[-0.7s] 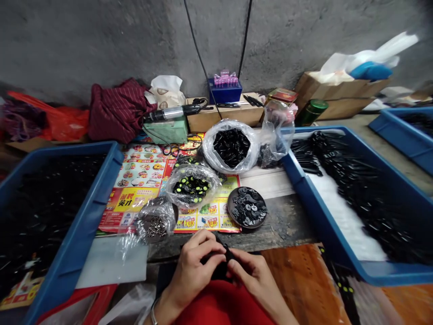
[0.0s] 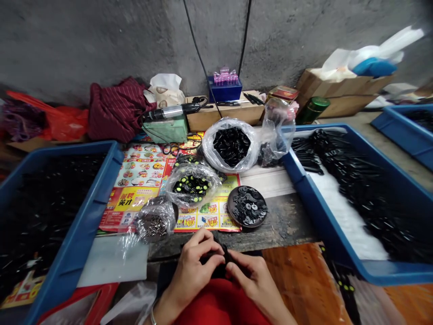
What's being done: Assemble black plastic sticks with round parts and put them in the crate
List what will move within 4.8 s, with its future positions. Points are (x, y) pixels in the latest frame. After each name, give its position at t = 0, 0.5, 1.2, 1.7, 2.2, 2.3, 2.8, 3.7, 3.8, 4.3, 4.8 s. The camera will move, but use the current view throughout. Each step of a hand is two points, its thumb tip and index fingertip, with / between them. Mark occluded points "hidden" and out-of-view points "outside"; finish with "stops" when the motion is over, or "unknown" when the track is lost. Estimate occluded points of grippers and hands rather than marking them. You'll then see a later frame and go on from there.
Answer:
black plastic stick assembly: (226, 254) (226, 255) (226, 260) (226, 263) (228, 265) (228, 264) (225, 261) (229, 272) (229, 271) (227, 269) (226, 264)
left hand: (219, 254)/(222, 258) (220, 256)/(223, 258) (226, 263)/(219, 252) (229, 267)/(221, 257) (229, 268)/(221, 261) (229, 265)/(222, 258) (225, 261)/(223, 252) (222, 274)/(231, 267) (223, 273)/(230, 266) (227, 274)/(233, 268) (219, 262)/(227, 260)
right hand: (227, 263)/(222, 268) (227, 263)/(221, 270) (227, 267)/(223, 280) (226, 270)/(226, 289) (227, 272)/(227, 293) (227, 270)/(226, 290) (227, 270)/(225, 283) (233, 277)/(232, 295) (232, 276)/(228, 290) (228, 268)/(226, 284) (225, 264)/(225, 279)

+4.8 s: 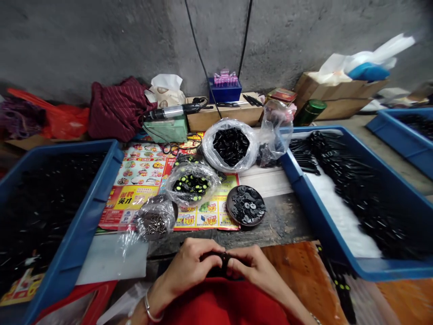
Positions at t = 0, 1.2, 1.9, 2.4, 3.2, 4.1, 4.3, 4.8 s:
black plastic stick assembly: (225, 261) (187, 233) (216, 231) (215, 226) (216, 226) (224, 230) stops
round black and green cap: hidden hidden (222, 234) (206, 260) (225, 237) (228, 227) (228, 227) hidden
left hand: (219, 259)/(226, 257) (187, 238)/(187, 231) (217, 240)/(215, 233) (216, 231)/(214, 225) (215, 232)/(215, 225) (223, 235)/(224, 230) stops
right hand: (224, 261)/(224, 276) (192, 194)/(187, 194) (222, 234)/(222, 232) (205, 260)/(207, 256) (223, 242)/(220, 233) (228, 233)/(228, 227) (229, 229)/(226, 233) (230, 227)/(230, 226)

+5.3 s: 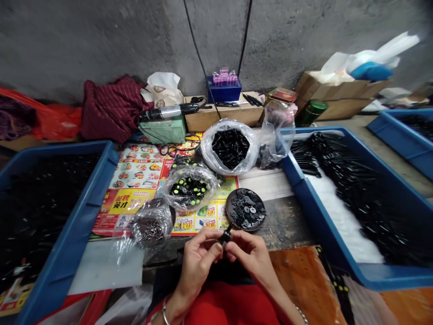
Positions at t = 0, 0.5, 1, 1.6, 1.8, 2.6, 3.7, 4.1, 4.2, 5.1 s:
black plastic stick assembly: (225, 237) (227, 236) (230, 239) (231, 239) (232, 238) (234, 245) stops
left hand: (224, 243)/(224, 237) (226, 243)/(224, 238) (230, 245)/(229, 240) (231, 246)/(230, 240) (231, 245)/(230, 239) (234, 253)/(234, 249) (230, 251)/(230, 245) (229, 255)/(230, 249) (228, 254)/(229, 251) (223, 251)/(224, 249)
right hand: (226, 240)/(224, 245) (237, 228)/(233, 228) (234, 233)/(230, 228) (233, 239)/(231, 239) (236, 235)/(234, 239) (234, 246)/(241, 265) (236, 246)/(232, 238) (234, 248)/(228, 238) stops

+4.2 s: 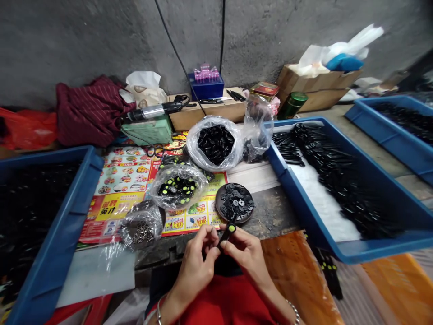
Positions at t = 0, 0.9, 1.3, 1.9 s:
black plastic stick assembly: (225, 236) (224, 236) (229, 241) (235, 245)
round black and green cap: (231, 228) (230, 229) (233, 233) (238, 235)
left hand: (217, 248)/(218, 245) (212, 246)/(213, 244) (215, 251)/(215, 242) (233, 260)/(221, 247)
right hand: (222, 241)/(216, 233) (221, 243)/(214, 236) (232, 248)/(223, 236) (239, 238)/(227, 232)

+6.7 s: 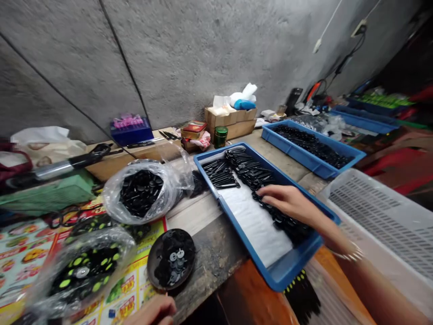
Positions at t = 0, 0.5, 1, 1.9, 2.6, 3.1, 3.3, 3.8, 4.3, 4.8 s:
black plastic stick: hidden hidden (208, 204) outside (206, 321) (212, 307) (213, 307) (222, 305) (216, 305) (207, 311)
right hand: (263, 198)/(257, 197) (216, 171)/(216, 169) (211, 190)/(207, 194) outside outside (209, 322)/(201, 302) (212, 320)/(204, 303) (215, 313)/(206, 317) (211, 316)/outside (203, 310)/(194, 305)

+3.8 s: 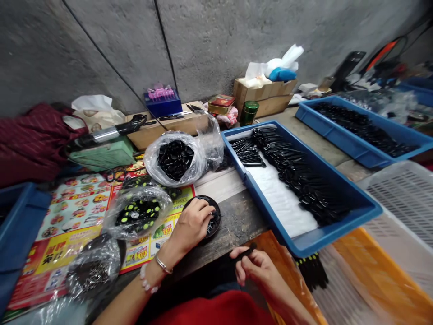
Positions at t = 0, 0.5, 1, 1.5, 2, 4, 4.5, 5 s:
black plastic stick: (245, 254) (241, 252) (232, 255) (214, 261) (210, 263) hidden hidden (165, 306)
small round washer: hidden hidden (209, 220) (205, 252) (204, 256) hidden hidden hidden
left hand: (211, 214)/(217, 213) (216, 212)/(218, 215) (205, 222)/(210, 220) (206, 253)/(204, 252) (203, 254)/(202, 257) outside outside outside
right hand: (241, 257)/(230, 259) (237, 258)/(230, 269) (230, 253)/(220, 250) (214, 266)/(207, 257) (209, 270)/(203, 261) unknown

